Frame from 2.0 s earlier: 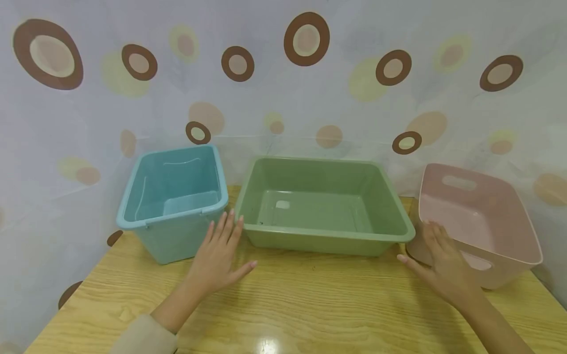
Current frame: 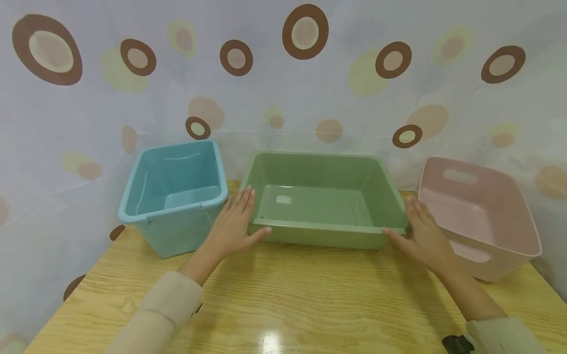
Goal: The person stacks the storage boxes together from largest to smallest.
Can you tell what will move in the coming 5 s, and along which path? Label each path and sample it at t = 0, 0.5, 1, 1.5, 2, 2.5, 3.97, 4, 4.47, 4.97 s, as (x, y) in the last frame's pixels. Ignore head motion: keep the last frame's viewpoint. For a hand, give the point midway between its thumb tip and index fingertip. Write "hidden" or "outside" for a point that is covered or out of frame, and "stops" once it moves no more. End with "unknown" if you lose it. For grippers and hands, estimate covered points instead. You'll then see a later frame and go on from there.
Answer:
right hand: (399, 211) (395, 206) (391, 203) unknown

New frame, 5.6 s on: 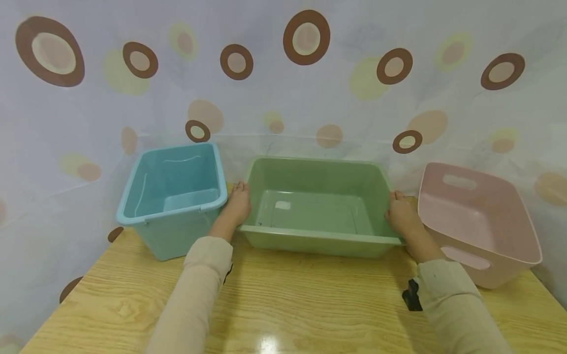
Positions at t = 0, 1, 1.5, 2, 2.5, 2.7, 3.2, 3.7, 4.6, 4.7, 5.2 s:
green plastic tub: (321, 207) (320, 210) (320, 211) (320, 211) (320, 212) (319, 213) (319, 215) (320, 216) (319, 221) stops
right hand: (392, 200) (390, 204) (390, 202) (391, 202) (391, 204) (391, 204) (391, 204) (391, 206) (392, 212) stops

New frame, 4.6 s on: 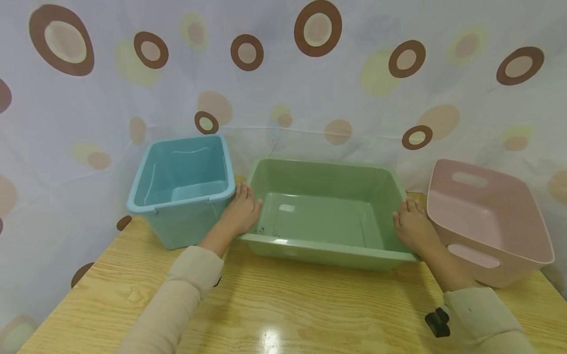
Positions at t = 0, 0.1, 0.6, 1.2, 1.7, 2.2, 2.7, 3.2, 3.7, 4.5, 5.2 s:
green plastic tub: (327, 214) (327, 214) (327, 215) (328, 216) (328, 218) (329, 219) (330, 220) (330, 222) (330, 224) stops

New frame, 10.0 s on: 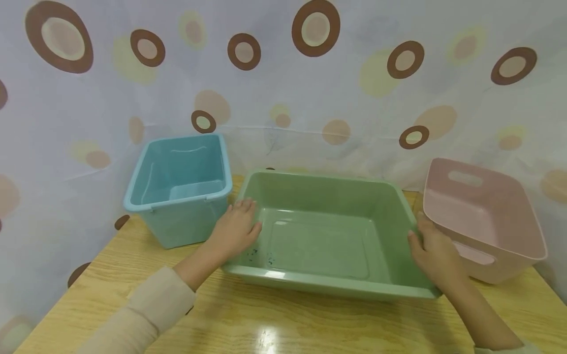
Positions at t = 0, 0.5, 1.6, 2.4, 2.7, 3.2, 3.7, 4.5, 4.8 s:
left hand: (266, 211) (285, 203) (328, 187) (369, 187) (380, 191) (403, 198) (427, 212) (455, 226) (480, 230)
right hand: (415, 218) (440, 222) (491, 227) (493, 227) (495, 229) (496, 229) (498, 231) (503, 234) (505, 235)

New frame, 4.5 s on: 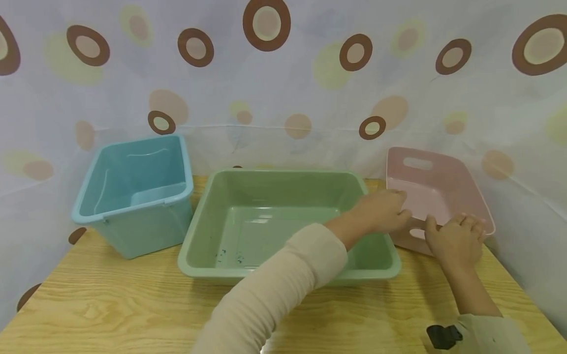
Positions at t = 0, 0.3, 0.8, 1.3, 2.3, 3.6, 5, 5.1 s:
pink basket with handle slots: (435, 202) (436, 201) (437, 202) (437, 203) (434, 203) (430, 203) (424, 203) (423, 203)
left hand: (405, 210) (427, 211) (419, 222) (417, 230) (420, 235) (431, 245) (451, 254) (452, 255)
right hand: (449, 213) (450, 214) (455, 216) (461, 219) (466, 221) (468, 220) (480, 218) (481, 217)

